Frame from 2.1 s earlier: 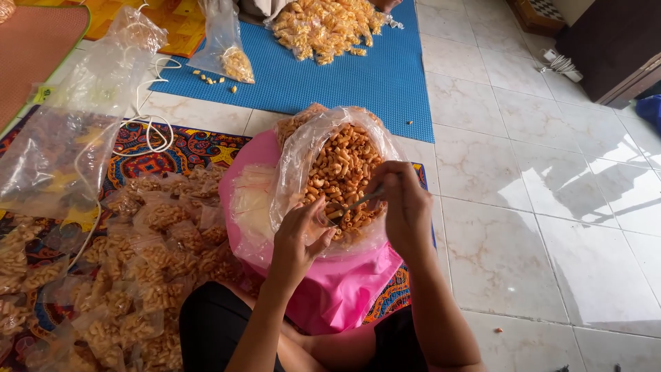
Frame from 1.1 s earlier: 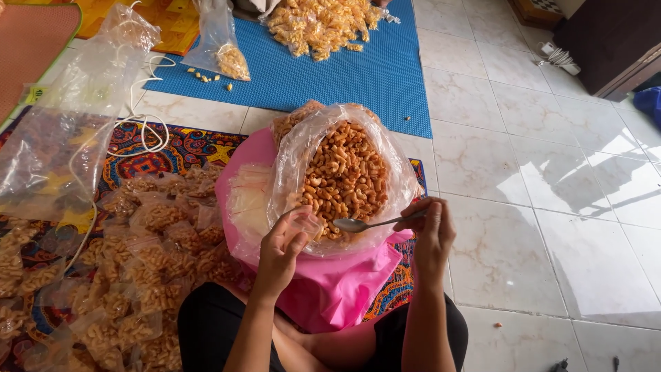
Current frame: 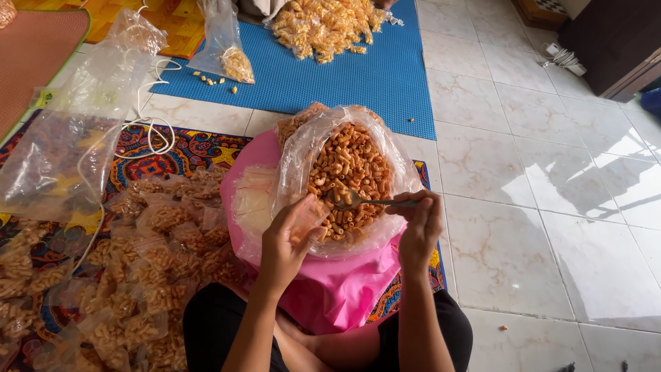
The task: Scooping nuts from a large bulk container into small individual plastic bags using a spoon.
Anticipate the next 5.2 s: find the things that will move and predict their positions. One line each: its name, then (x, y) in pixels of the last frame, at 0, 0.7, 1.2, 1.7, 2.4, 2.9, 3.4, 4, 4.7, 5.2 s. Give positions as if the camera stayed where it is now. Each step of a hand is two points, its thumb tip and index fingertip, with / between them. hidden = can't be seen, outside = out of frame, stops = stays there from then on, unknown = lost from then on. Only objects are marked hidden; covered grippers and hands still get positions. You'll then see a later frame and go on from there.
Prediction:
metal spoon: (378, 203) (353, 192) (352, 205) (361, 221) (361, 206) (381, 200) (330, 210) (373, 216) (364, 210) (374, 209)
small clear plastic bag: (308, 221) (320, 221) (318, 223) (293, 225) (295, 227) (307, 220) (308, 226) (295, 224) (298, 228) (303, 224)
left hand: (325, 229)/(311, 194) (338, 224)/(324, 193) (337, 228)/(325, 195) (308, 231)/(291, 195) (315, 231)/(296, 197) (322, 227)/(305, 192) (325, 230)/(310, 196) (309, 230)/(292, 198) (315, 233)/(298, 201) (319, 229)/(301, 196)
right hand: (433, 199)/(414, 198) (375, 167)/(357, 164) (388, 192)/(363, 192) (417, 219)/(396, 223) (402, 208)/(385, 211) (438, 199)/(418, 199) (345, 200)/(329, 201) (440, 201)/(416, 206) (409, 209)/(391, 213) (433, 210)/(412, 209)

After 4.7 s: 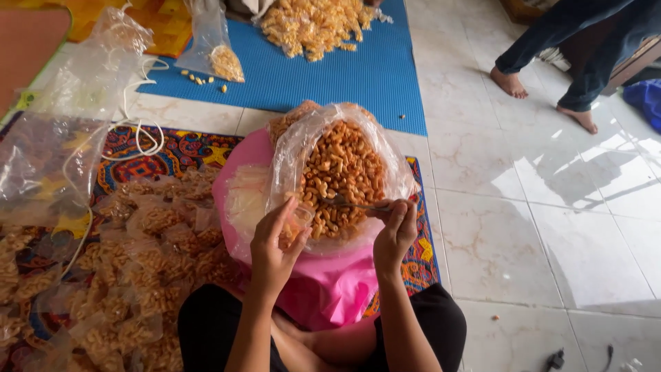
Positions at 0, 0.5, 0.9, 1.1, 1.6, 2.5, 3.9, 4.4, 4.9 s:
metal spoon: (362, 206) (371, 205) (338, 203) (321, 207) (338, 207) (348, 210) (325, 203) (330, 206) (374, 213)
right hand: (406, 205)/(389, 208) (430, 205)/(409, 205) (374, 174)/(354, 182) (338, 198)/(324, 199) (384, 189)/(354, 194) (395, 204)/(375, 207) (344, 193)/(328, 194) (360, 188)/(338, 189) (421, 210)/(402, 218)

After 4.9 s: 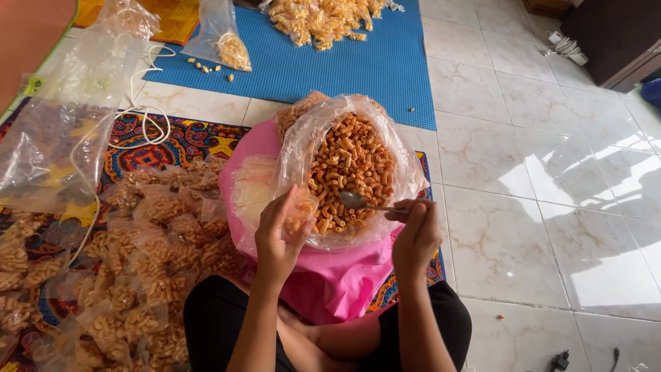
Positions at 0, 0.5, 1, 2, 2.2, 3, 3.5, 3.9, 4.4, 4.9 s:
metal spoon: (378, 208) (367, 202) (362, 202) (362, 208) (357, 198) (360, 199) (375, 204) (357, 210) (379, 202) (371, 210)
small clear plastic bag: (299, 213) (301, 216) (314, 224) (298, 217) (299, 217) (299, 219) (305, 218) (312, 222) (306, 219) (302, 218)
left hand: (312, 221)/(295, 188) (316, 223)/(299, 189) (333, 229)/(318, 192) (314, 226)/(295, 192) (316, 226)/(297, 190) (315, 225)/(295, 190) (320, 226)/(303, 190) (331, 227)/(315, 189) (320, 227)/(304, 190) (317, 227)/(301, 190)
right hand: (425, 205)/(406, 212) (417, 207)/(397, 209) (407, 180)/(381, 185) (415, 205)/(396, 208) (406, 199)/(389, 200) (404, 205)/(388, 208) (434, 208)/(415, 208) (402, 196)/(373, 200) (421, 203)/(398, 200) (413, 221)/(396, 223)

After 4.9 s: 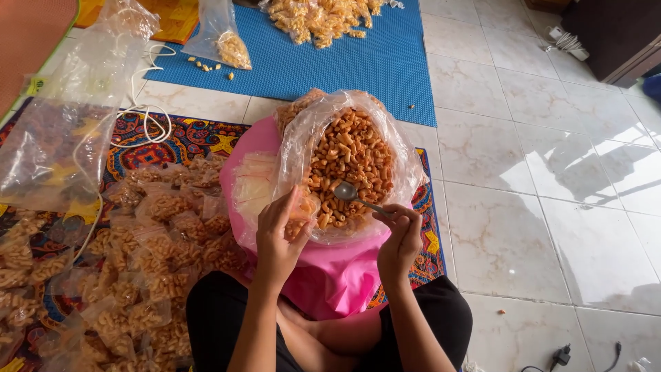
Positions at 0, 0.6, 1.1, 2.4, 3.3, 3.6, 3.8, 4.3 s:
metal spoon: (369, 205) (349, 204) (409, 223) hidden hidden (401, 304) (400, 304) (390, 324)
small clear plastic bag: (301, 214) (308, 221) (313, 226) (352, 272) (349, 272) (349, 284) (352, 287) (350, 301)
left hand: (315, 223)/(298, 186) (323, 225)/(307, 190) (315, 232)/(312, 190) (376, 272)/(376, 260) (359, 265)/(365, 252) (359, 274)/(362, 266) (359, 278)/(369, 264) (356, 304)/(357, 292)
right hand: (410, 215)/(393, 218) (399, 214)/(374, 212) (510, 250)/(484, 257) (365, 268)/(357, 253) (368, 282)/(376, 259) (373, 270)/(374, 271) (368, 272)/(372, 274) (368, 299)/(371, 297)

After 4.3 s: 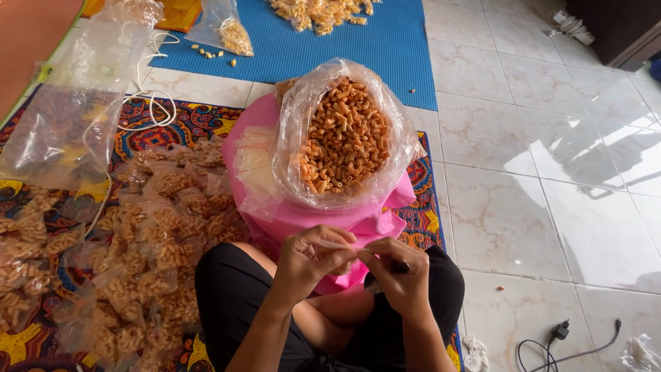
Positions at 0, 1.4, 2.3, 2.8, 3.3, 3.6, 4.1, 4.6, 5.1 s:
metal spoon: (382, 280) (378, 298) (381, 297) (352, 282) (355, 296) hidden hidden hidden hidden
small clear plastic bag: hidden (253, 172) (249, 164) (308, 262) (310, 258) (338, 227) (337, 233) (315, 246) (327, 250)
left hand: (349, 258)/(350, 248) (268, 188)/(252, 174) (232, 170)/(232, 171) (288, 253)/(287, 251) (293, 250)/(290, 249) (325, 254)/(327, 244) (332, 259)/(336, 260) (332, 255)/(332, 254) (328, 258)/(326, 265)
right hand: (362, 258)/(364, 256) (358, 258)/(355, 260) (362, 258)/(359, 260) (341, 243)/(342, 244) (342, 253)/(339, 253) (345, 252)/(343, 243) (341, 268)/(339, 254) (332, 259)/(336, 244) (349, 260)/(343, 254)

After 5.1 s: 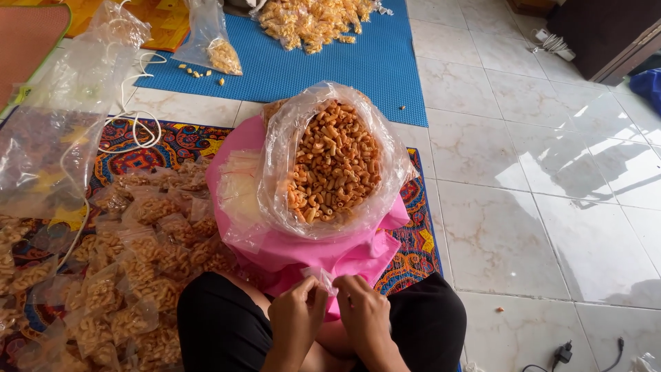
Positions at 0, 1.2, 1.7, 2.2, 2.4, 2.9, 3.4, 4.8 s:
metal spoon: hidden hidden (369, 225) (330, 194) (362, 189) (344, 195) (374, 195) (336, 189)
small clear plastic bag: (320, 280) (331, 299) (301, 256) (312, 257) (308, 254) (306, 253) (311, 248) (302, 244)
left hand: (321, 289)/(319, 297) (335, 305)/(348, 294) (305, 243)/(315, 237) (320, 247)/(332, 242) (316, 243)/(327, 239) (308, 239)/(323, 231) (310, 235)/(325, 229) (296, 228)/(308, 220)
right hand: (344, 290)/(337, 285) (338, 309)/(336, 301) (391, 196)/(363, 197) (373, 187)/(357, 195) (417, 186)/(400, 187) (391, 183)/(378, 187) (433, 175)/(415, 172) (371, 185)/(359, 188)

